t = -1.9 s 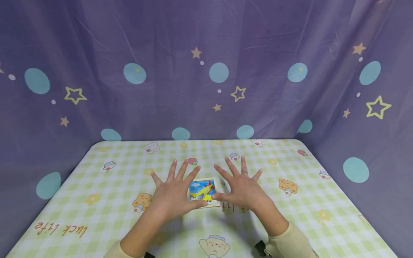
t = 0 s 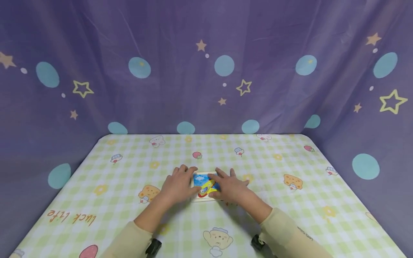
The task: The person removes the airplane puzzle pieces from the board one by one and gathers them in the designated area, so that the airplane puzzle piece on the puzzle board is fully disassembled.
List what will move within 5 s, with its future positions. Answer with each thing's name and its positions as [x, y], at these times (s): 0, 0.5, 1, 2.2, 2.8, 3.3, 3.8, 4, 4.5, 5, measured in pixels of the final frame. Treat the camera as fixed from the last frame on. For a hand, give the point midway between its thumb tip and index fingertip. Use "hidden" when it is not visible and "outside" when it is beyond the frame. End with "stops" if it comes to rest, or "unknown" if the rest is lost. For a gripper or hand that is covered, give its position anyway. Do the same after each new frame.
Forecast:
blue corner puzzle piece with white cloud: [198, 178] [198, 178] [199, 178] [199, 177] [199, 177] [193, 179] [184, 179] [181, 180] [169, 181] [159, 180]
left hand: [194, 178] [192, 177] [192, 179] [191, 176] [192, 175] [187, 174] [178, 175] [174, 175] [163, 176] [153, 176]

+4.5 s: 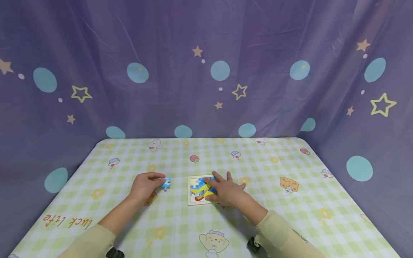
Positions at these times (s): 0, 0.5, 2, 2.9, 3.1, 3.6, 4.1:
blue corner puzzle piece with white cloud: [166, 183] [156, 183] [140, 186] stops
left hand: [160, 179] [150, 179] [135, 182] [139, 175] [143, 175] [154, 174] [170, 172]

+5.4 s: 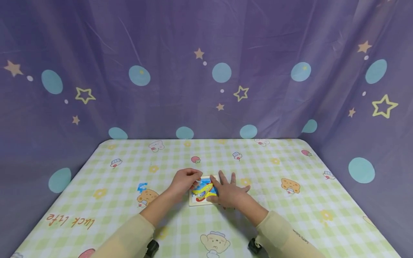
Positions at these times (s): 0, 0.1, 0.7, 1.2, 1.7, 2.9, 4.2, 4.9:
blue sky edge puzzle piece: [205, 181] [205, 181] [205, 181] [205, 181] [204, 182] [204, 180] [202, 178] [191, 179]
left hand: [197, 174] [199, 173] [196, 178] [195, 184] [196, 184] [196, 183] [195, 178] [184, 179]

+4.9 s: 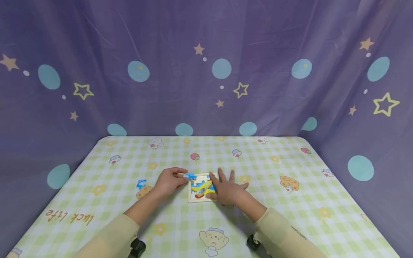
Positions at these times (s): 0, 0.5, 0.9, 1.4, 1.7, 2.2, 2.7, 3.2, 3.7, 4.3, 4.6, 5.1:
blue sky edge puzzle piece: [190, 176] [181, 176] [174, 177] [167, 178] [164, 179] stops
left hand: [183, 176] [173, 176] [166, 176] [160, 178] [156, 178] [153, 179] [151, 177] [152, 173] [159, 172] [176, 172] [181, 172] [190, 171]

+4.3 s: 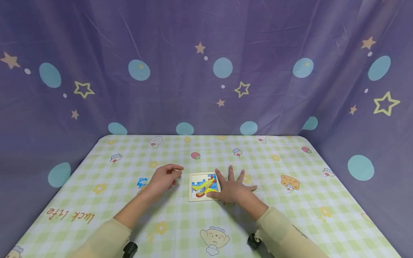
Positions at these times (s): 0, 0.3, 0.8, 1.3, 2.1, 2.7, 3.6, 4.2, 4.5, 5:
left hand: [177, 171] [182, 171] [191, 170] [202, 170] [204, 176] [203, 179] [205, 177] [206, 176] [205, 175] [202, 172]

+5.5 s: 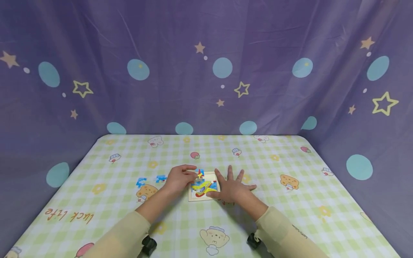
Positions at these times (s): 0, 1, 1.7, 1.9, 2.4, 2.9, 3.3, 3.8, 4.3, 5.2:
puzzle piece with red airplane tail: [200, 173] [179, 177] [178, 179] [178, 179] [178, 179] hidden hidden hidden hidden hidden
left hand: [192, 172] [171, 175] [170, 175] [169, 171] [170, 170] [184, 174] [192, 176] [191, 184] stops

